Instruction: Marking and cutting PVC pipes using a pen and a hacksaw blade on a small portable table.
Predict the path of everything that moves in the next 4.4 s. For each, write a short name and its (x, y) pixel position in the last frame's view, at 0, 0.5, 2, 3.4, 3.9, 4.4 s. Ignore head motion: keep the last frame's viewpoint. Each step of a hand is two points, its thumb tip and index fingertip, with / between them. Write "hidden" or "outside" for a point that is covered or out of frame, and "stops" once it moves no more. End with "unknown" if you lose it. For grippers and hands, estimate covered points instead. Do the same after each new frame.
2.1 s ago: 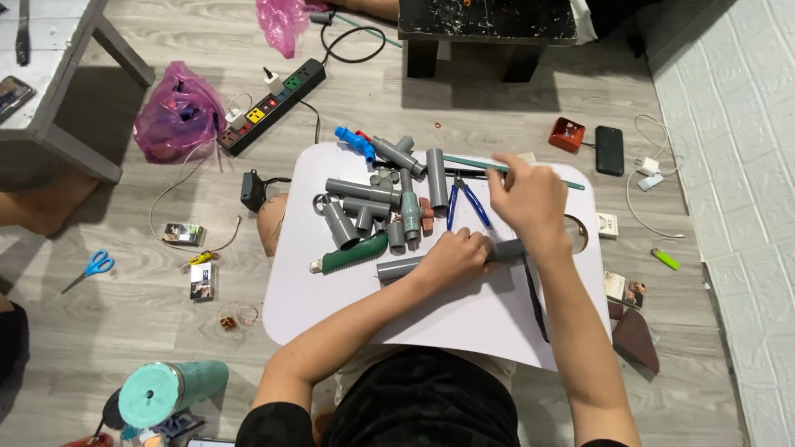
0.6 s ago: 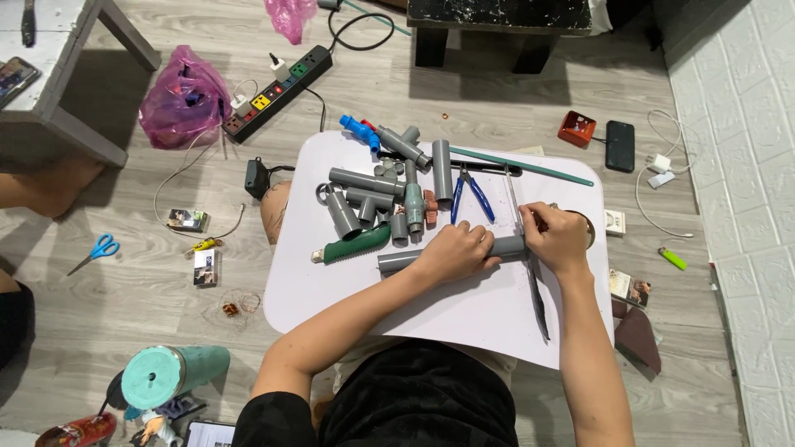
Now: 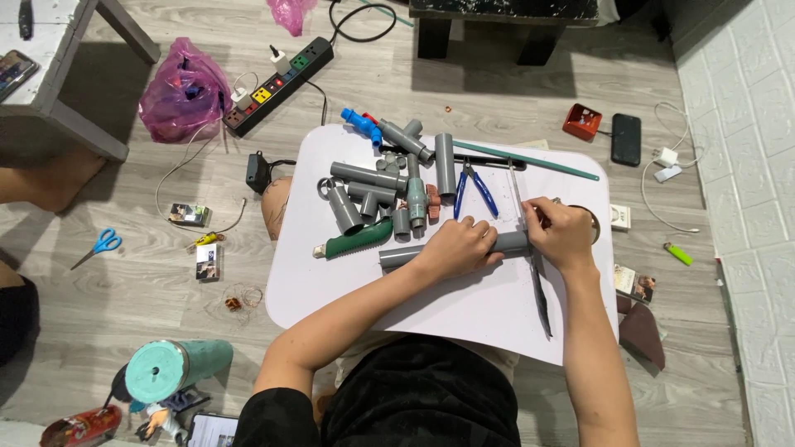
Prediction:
left hand: (496, 251)/(487, 230) (499, 250)/(498, 219) (498, 246)/(491, 232) stops
right hand: (528, 204)/(529, 211) (527, 206)/(529, 211) (516, 207)/(516, 201) stops

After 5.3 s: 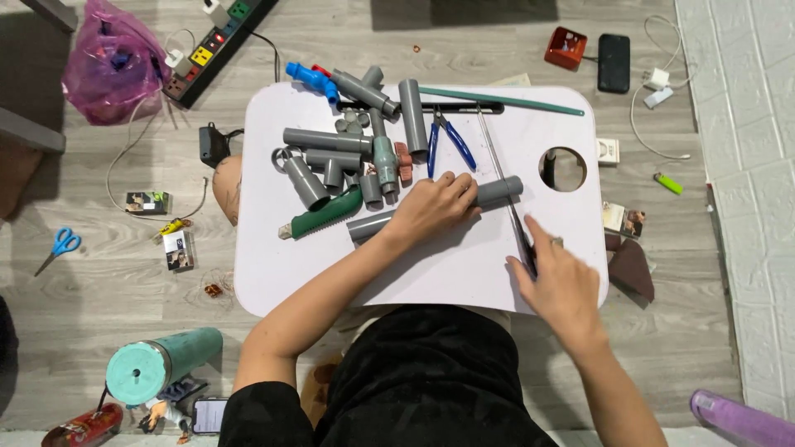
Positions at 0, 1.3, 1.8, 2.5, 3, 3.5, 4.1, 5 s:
thin saw with black handle: (509, 199) (513, 207) (508, 204) (513, 214) (507, 190) (511, 209) (508, 204) (506, 205)
left hand: (473, 204)/(468, 185) (474, 211)/(473, 180) (472, 206)/(470, 174) (467, 194)/(468, 165) (470, 198)/(462, 174) stops
right hand: (515, 260)/(531, 218) (524, 253)/(518, 217) (519, 252)/(514, 217) (528, 261)/(520, 229) (519, 229)/(510, 199) (522, 256)/(513, 224) (519, 244)/(508, 216) (517, 247)/(508, 220)

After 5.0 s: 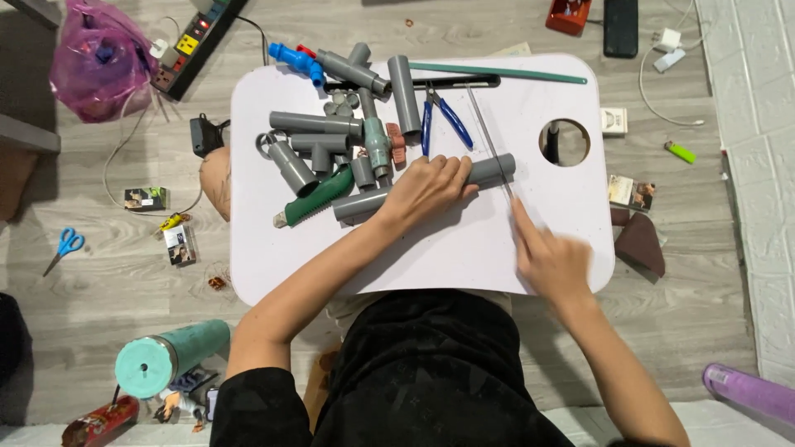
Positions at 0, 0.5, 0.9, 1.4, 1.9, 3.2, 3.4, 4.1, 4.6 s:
thin saw with black handle: (506, 183) (498, 163) (502, 166) (504, 166) (503, 169) (494, 164) stops
left hand: (470, 182)/(462, 159) (469, 182)/(467, 151) (473, 185)/(469, 153) (475, 185)/(472, 152) (471, 184)/(470, 151) (661, 340)/(697, 308) (609, 322)/(599, 327) (197, 200)/(225, 187) (190, 189)/(246, 177)
right hand: (519, 226)/(509, 198) (513, 213)/(506, 183) (514, 219)/(507, 188) (514, 220)/(508, 188) (511, 217)/(529, 180) (762, 300)/(790, 292) (736, 300)/(733, 296) (591, 187)/(581, 160) (602, 200)/(596, 157)

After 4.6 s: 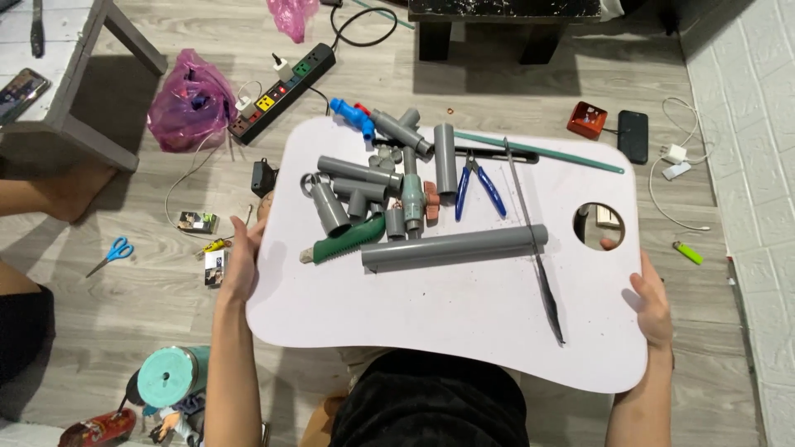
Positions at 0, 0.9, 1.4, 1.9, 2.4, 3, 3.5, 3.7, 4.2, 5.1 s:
blue plastic faucet: (353, 115) (353, 115) (353, 115) (353, 115) (353, 115) (353, 115) (364, 152) (363, 155) (350, 159) (350, 159)
left hand: (231, 220)/(282, 214) (248, 199)/(295, 206) (253, 198)/(295, 210) (251, 207)/(294, 216) (284, 227)/(296, 220) (333, 120)/(313, 93) (370, 138)/(370, 119) (359, 142)/(368, 126) (472, 221)/(474, 211) (475, 227)/(472, 217)
right hand: (630, 283)/(622, 240) (623, 273)/(620, 236) (613, 256)/(608, 226) (609, 257)/(605, 228) (599, 261)/(599, 230) (621, 199)/(622, 187) (530, 146)/(543, 119) (524, 141)/(542, 115) (521, 161)/(516, 157) (527, 169)/(523, 166)

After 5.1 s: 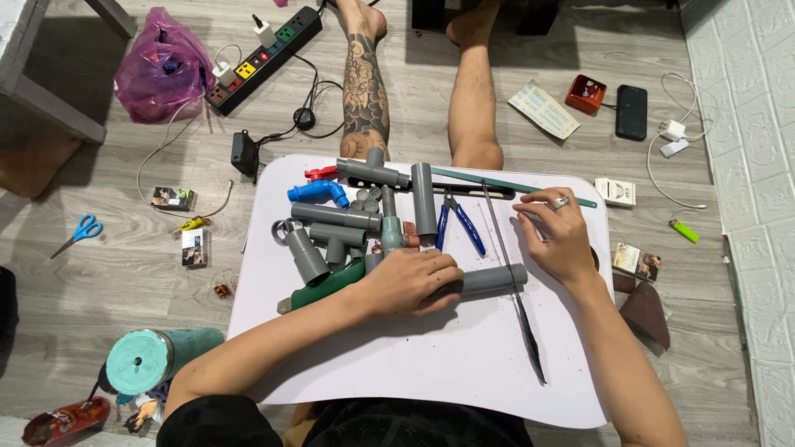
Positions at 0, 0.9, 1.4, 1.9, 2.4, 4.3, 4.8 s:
left hand: (457, 293)/(454, 278) (242, 133)/(235, 143) (261, 146)/(247, 124) (276, 155)/(261, 148) (275, 154)/(264, 152) unknown

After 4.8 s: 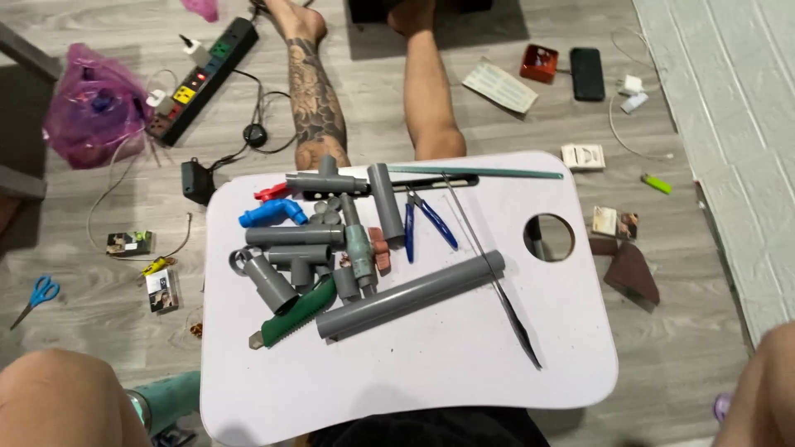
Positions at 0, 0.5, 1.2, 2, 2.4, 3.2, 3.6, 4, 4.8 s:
long gray PVC pipe: (411, 294) (411, 294) (415, 269) stops
thin saw with black handle: (489, 267) (489, 267) (476, 244) (482, 254) (480, 252) stops

